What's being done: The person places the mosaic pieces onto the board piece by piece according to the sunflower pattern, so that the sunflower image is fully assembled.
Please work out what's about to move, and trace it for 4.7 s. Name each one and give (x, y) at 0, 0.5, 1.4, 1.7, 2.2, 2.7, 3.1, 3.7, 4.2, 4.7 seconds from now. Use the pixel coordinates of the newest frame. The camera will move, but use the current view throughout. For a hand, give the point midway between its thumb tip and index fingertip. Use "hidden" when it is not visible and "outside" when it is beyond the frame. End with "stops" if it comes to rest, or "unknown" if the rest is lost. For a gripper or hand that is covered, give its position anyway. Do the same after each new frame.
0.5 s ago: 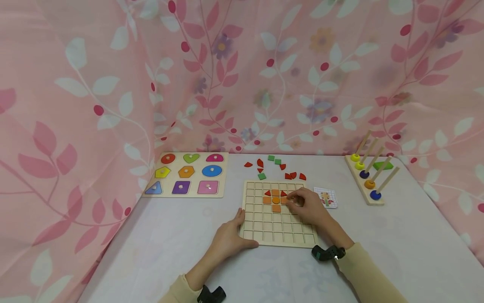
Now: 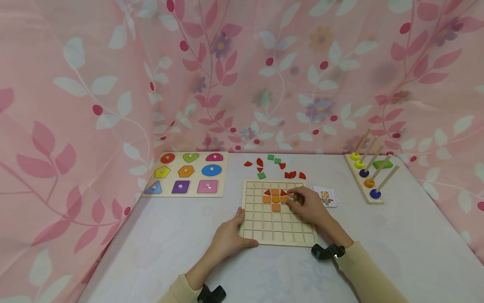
right hand: (286, 199) (285, 200) (286, 191) (285, 192) (288, 174) (282, 162) (281, 160) (282, 163) (267, 166) (258, 171)

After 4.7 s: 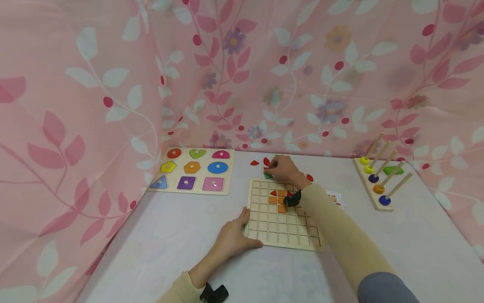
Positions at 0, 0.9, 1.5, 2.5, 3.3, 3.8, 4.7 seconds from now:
red triangle tile: (266, 170) (267, 169) (267, 168) (276, 167) (293, 208) stops
right hand: (265, 171) (267, 173) (266, 170) (277, 171) (293, 213) stops

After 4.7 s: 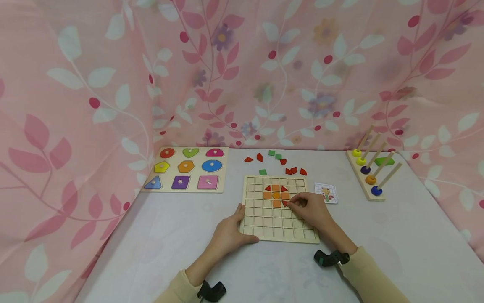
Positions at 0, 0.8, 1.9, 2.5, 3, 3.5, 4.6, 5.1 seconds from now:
red triangle tile: (260, 158) (260, 158) (260, 158) (260, 159) (260, 158) (260, 158) (267, 201) (267, 204)
right hand: (288, 206) (289, 204) (261, 161) (258, 160) (258, 160) (258, 160) (264, 205) (266, 204)

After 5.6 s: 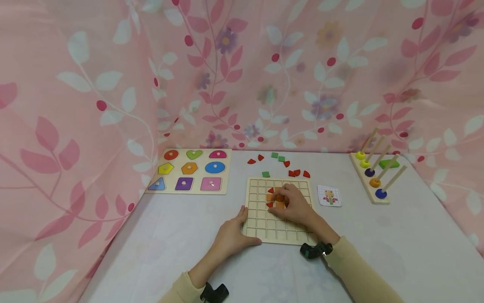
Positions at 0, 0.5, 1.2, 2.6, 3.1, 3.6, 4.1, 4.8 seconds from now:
right hand: (269, 207) (269, 209) (269, 208) (268, 210) (269, 208) (275, 191) (292, 159) (283, 157)

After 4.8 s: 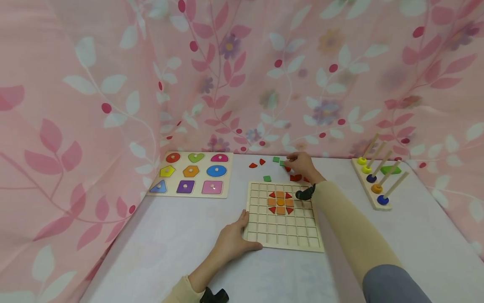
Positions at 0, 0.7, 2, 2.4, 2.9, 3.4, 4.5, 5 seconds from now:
green square tile: (282, 163) (282, 161) (284, 221) stops
right hand: (284, 161) (282, 161) (282, 223) (282, 223) (282, 222) (282, 222) (279, 162) (278, 161)

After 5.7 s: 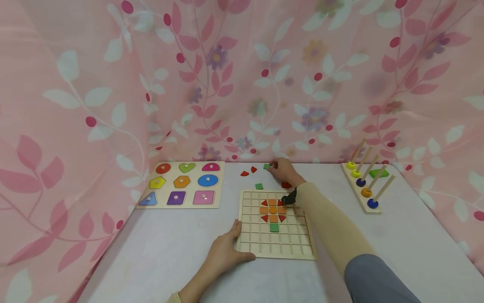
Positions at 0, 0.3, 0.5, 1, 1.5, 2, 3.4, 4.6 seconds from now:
green square tile: (267, 167) (265, 165) (263, 172) (277, 215) (277, 236) stops
right hand: (267, 167) (266, 167) (264, 174) (278, 218) (278, 238) (276, 239) (276, 239) (261, 182)

